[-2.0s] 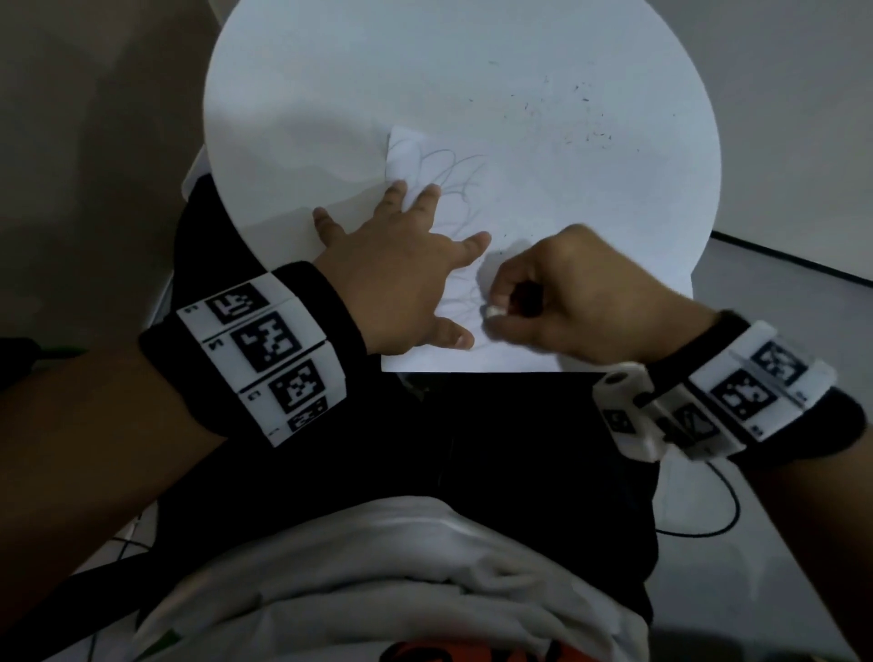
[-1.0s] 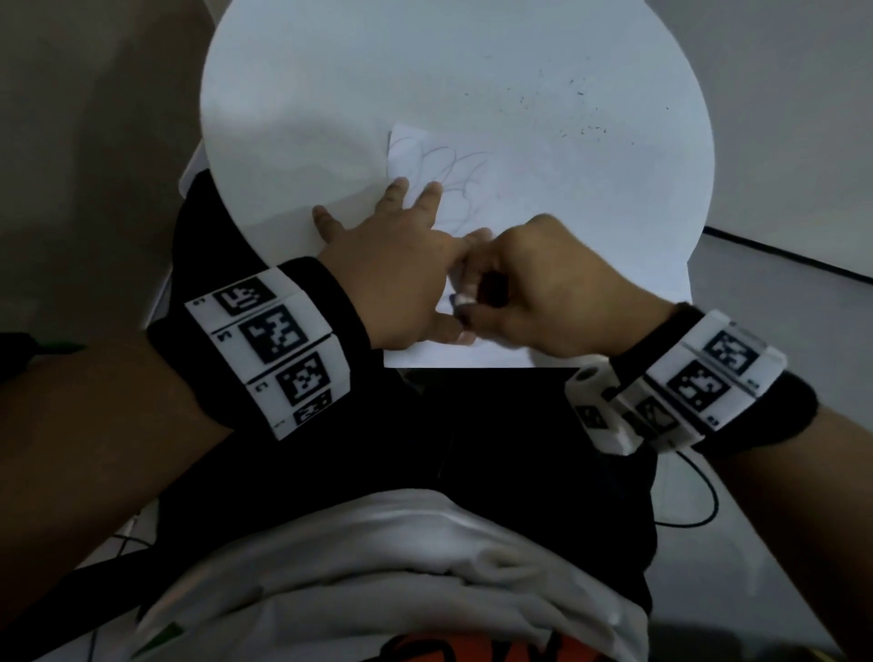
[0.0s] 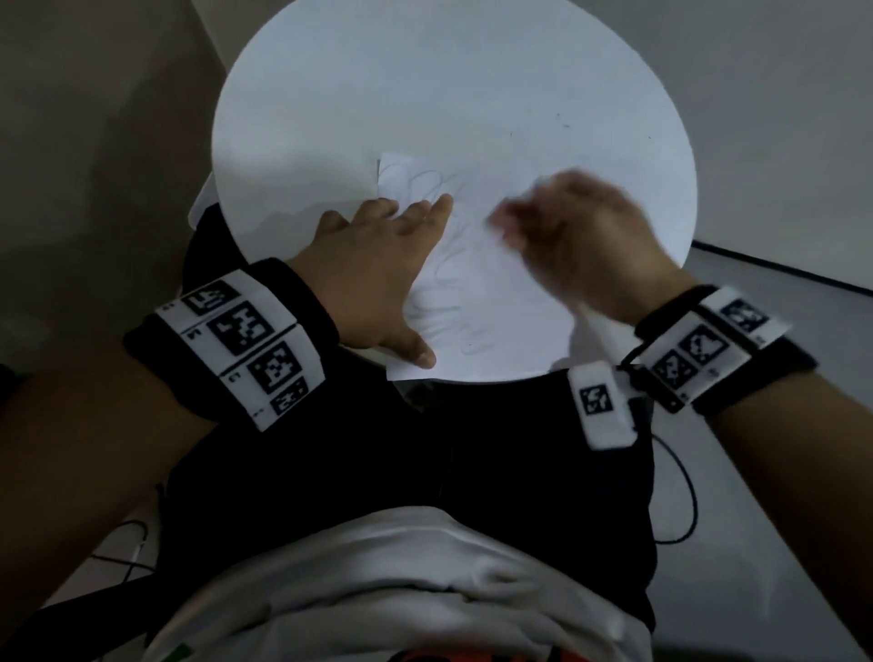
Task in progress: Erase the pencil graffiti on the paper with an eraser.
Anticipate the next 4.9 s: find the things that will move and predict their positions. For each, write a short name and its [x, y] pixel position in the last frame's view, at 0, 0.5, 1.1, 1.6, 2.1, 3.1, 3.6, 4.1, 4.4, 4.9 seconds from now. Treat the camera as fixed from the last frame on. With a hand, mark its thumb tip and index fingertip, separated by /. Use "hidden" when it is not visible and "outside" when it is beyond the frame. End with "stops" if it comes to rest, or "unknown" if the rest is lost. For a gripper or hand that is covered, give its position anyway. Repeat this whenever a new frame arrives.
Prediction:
white paper sheet with pencil scribbles: [510, 262] [510, 262] [510, 262] [475, 261] [479, 257] [507, 255] [491, 232] [480, 219] stops
left hand: [432, 366]/[444, 195] [419, 366]/[431, 185] [396, 368]/[417, 215] [395, 326]/[393, 223] [399, 326]/[373, 228] [442, 319]/[466, 240] [447, 340]/[472, 235] [453, 349]/[475, 232] stops
right hand: [528, 198]/[535, 200] [515, 201]/[512, 208] [532, 162]/[521, 170] [572, 87]/[549, 98] [453, 149]/[434, 164] [497, 295]/[515, 313] [481, 309]/[511, 315] [491, 293]/[523, 297] [477, 305]/[506, 307] [482, 288]/[510, 295]

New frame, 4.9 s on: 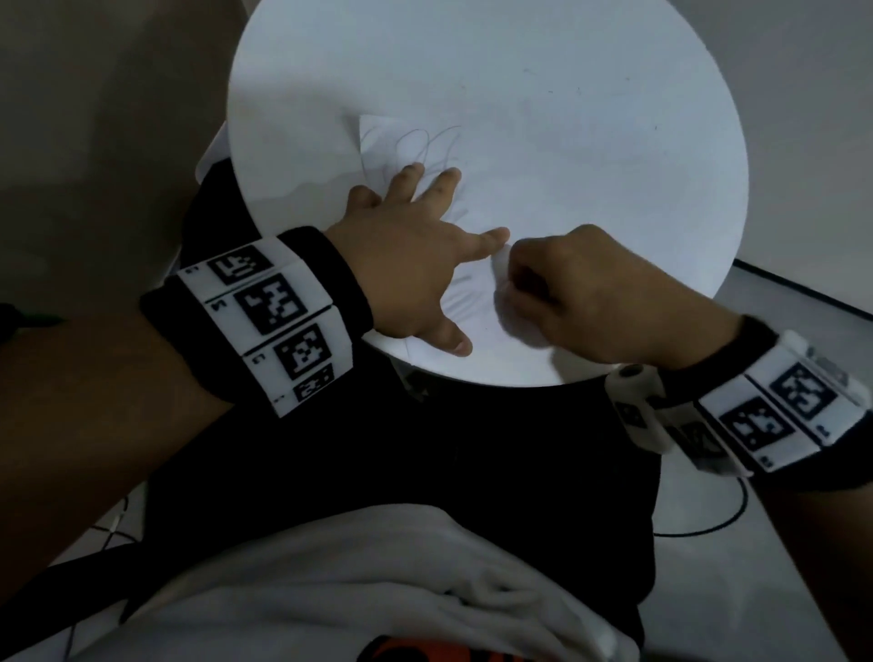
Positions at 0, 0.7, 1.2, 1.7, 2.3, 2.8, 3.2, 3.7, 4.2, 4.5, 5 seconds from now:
small white eraser: [509, 285] [465, 331] [503, 281] [488, 298] [482, 296] [456, 327] hidden hidden hidden [553, 213] [547, 217]
left hand: [471, 348]/[508, 224] [469, 353]/[511, 229] [468, 347]/[507, 219] [454, 348]/[504, 233] [457, 350]/[505, 237] [459, 356]/[511, 240] [463, 353]/[513, 235] [437, 361]/[489, 195] [432, 365]/[488, 197] [464, 347]/[497, 191] [472, 350]/[509, 195]
right hand: [507, 286]/[537, 296] [471, 327]/[498, 336] [505, 283]/[540, 298] [493, 304]/[526, 311] [487, 300]/[508, 312] [463, 335]/[484, 338] [508, 294]/[532, 304] [569, 190]/[570, 203] [632, 172]/[627, 187] [571, 207]/[568, 223] [665, 150]/[661, 167]

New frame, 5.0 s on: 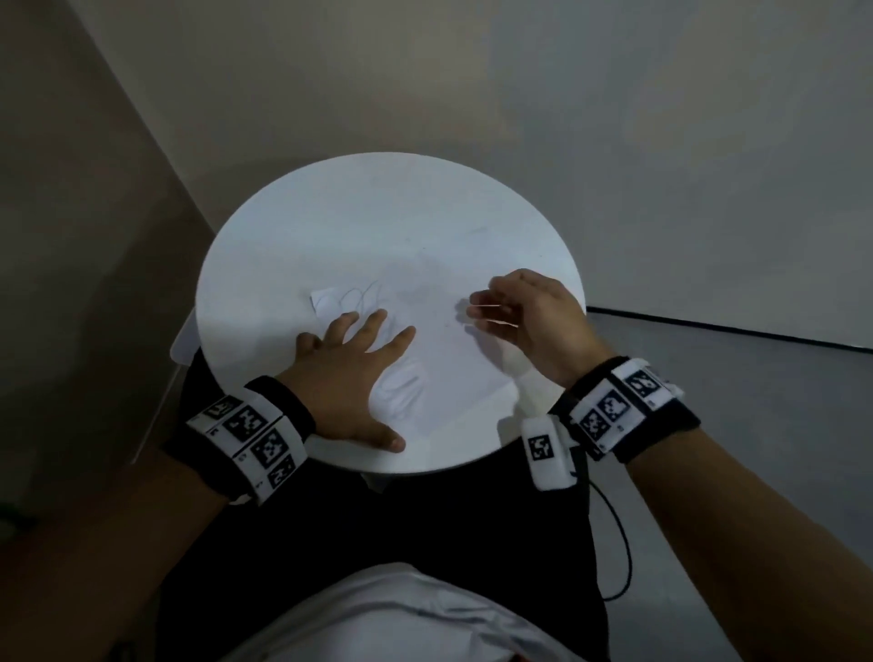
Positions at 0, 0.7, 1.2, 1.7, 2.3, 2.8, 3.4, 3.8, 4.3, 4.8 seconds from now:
small white eraser: [435, 340] [431, 344] hidden hidden hidden hidden hidden [410, 330] [397, 400] [436, 353]
left hand: [405, 449]/[410, 328] [413, 431]/[391, 331] [420, 426]/[387, 323] [421, 424]/[387, 324] [419, 424]/[387, 324] [420, 425]/[387, 325] [419, 425]/[386, 324] [416, 425]/[363, 315] [391, 446]/[334, 326] [386, 450]/[334, 325]
right hand: [496, 284]/[496, 295] [429, 345]/[449, 370] [409, 384]/[430, 397] [413, 374]/[432, 387] [404, 365]/[428, 379] [401, 359]/[423, 370] [395, 360]/[417, 371] [416, 326]/[426, 347] [399, 393]/[398, 397] [437, 355]/[428, 362]

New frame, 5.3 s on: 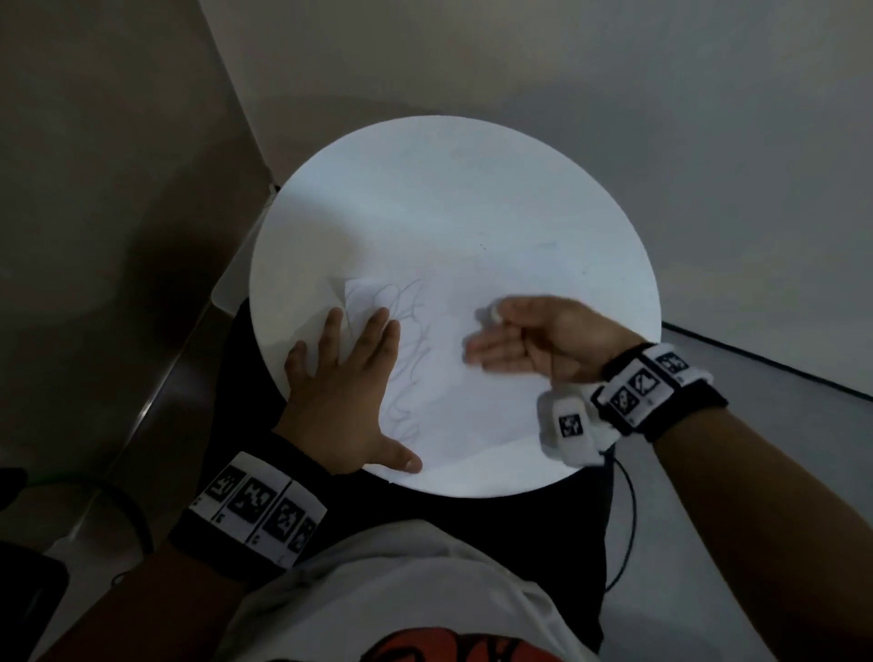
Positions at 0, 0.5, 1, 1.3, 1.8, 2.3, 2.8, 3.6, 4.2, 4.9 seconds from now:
small white eraser: [496, 314] [508, 284] [481, 295] [434, 362] hidden hidden hidden hidden hidden hidden
left hand: [424, 466]/[392, 322] [427, 467]/[394, 321] [428, 468]/[395, 321] [431, 434]/[395, 319] [420, 443]/[398, 319] [427, 442]/[399, 316] [424, 451]/[399, 317] [432, 430]/[401, 311] stops
right hand: [500, 315]/[487, 321] [512, 284]/[497, 287] [490, 294]/[481, 303] [435, 356]/[460, 379] [418, 382]/[440, 398] [413, 367]/[431, 383] [420, 349]/[440, 364] [419, 373]/[439, 383] [413, 366]/[433, 378] [466, 314]/[483, 332]

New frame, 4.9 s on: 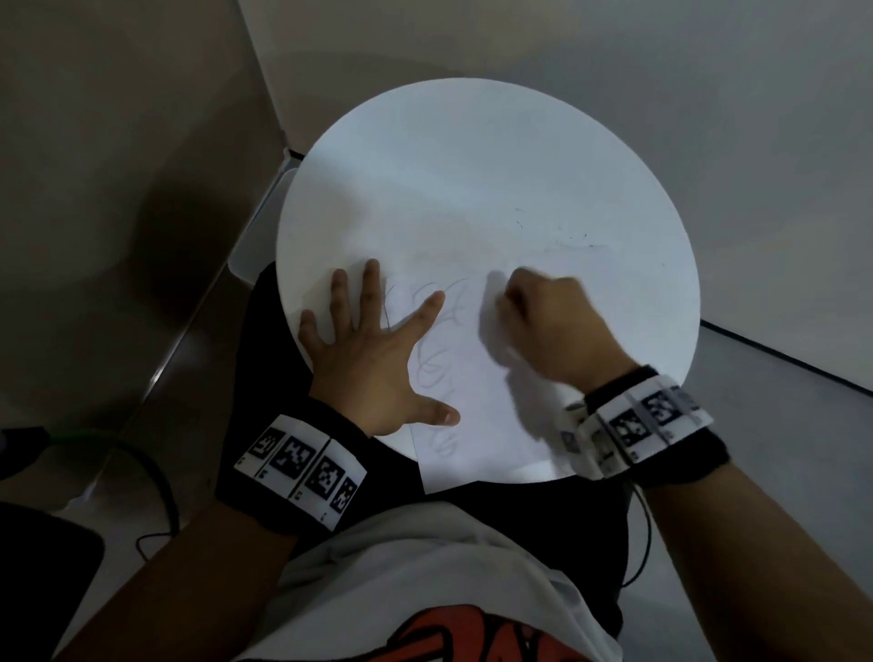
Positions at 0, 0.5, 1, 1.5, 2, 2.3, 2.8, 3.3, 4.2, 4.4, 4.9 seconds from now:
small white eraser: hidden hidden [467, 406] [458, 420] [448, 400] [446, 390] [449, 370] [452, 339] hidden hidden hidden
left hand: [461, 418]/[437, 288] [448, 445]/[436, 289] [450, 445]/[438, 289] [451, 442]/[438, 289] [455, 442]/[439, 288] [455, 444]/[440, 290] [455, 444]/[440, 290] [454, 444]/[439, 288] stops
right hand: [504, 294]/[521, 313] [502, 292]/[479, 306] [466, 408]/[489, 418] [458, 415]/[481, 422] [449, 393]/[470, 398] [448, 385]/[470, 393] [457, 365]/[480, 375] [459, 330]/[482, 340] [472, 287]/[492, 303] [458, 308]/[476, 323] [455, 299]/[475, 313]

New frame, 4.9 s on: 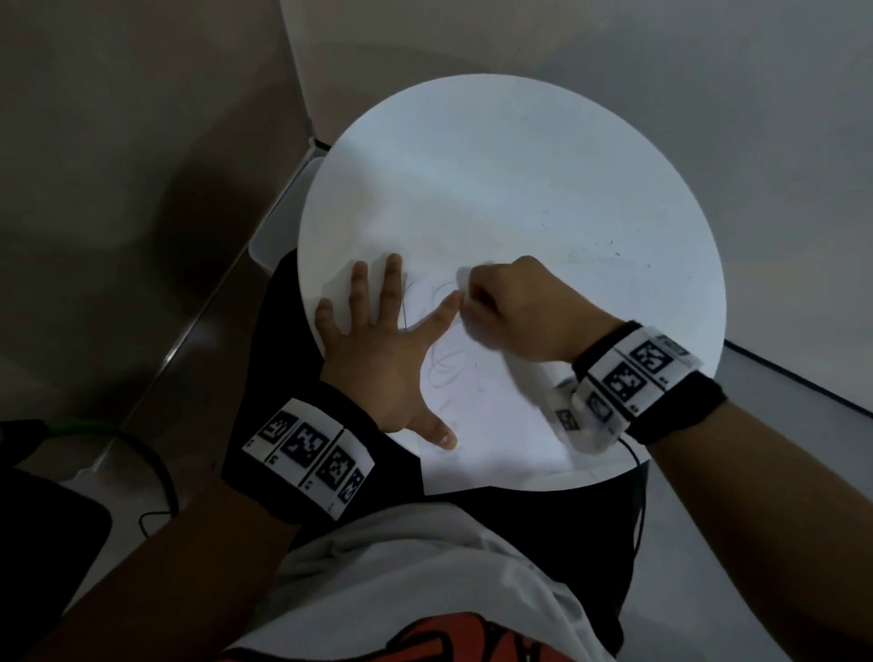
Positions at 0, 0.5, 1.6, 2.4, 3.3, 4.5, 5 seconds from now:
small white eraser: hidden [486, 278] hidden hidden hidden [486, 367] hidden
white paper sheet with pencil scribbles: [533, 359] [533, 359] [533, 359] [533, 359] [533, 359] [546, 336] [546, 333]
left hand: [459, 447]/[456, 287] [467, 420]/[446, 279] [466, 423]/[441, 279] [466, 426]/[436, 277] [462, 422]/[444, 282] [459, 441]/[443, 325] [460, 440]/[444, 321]
right hand: [475, 298]/[495, 313] [490, 278]/[509, 295] [476, 289]/[495, 308] [534, 229]/[522, 230] [557, 301]/[536, 309] [488, 368]/[510, 391] [476, 390]/[497, 397]

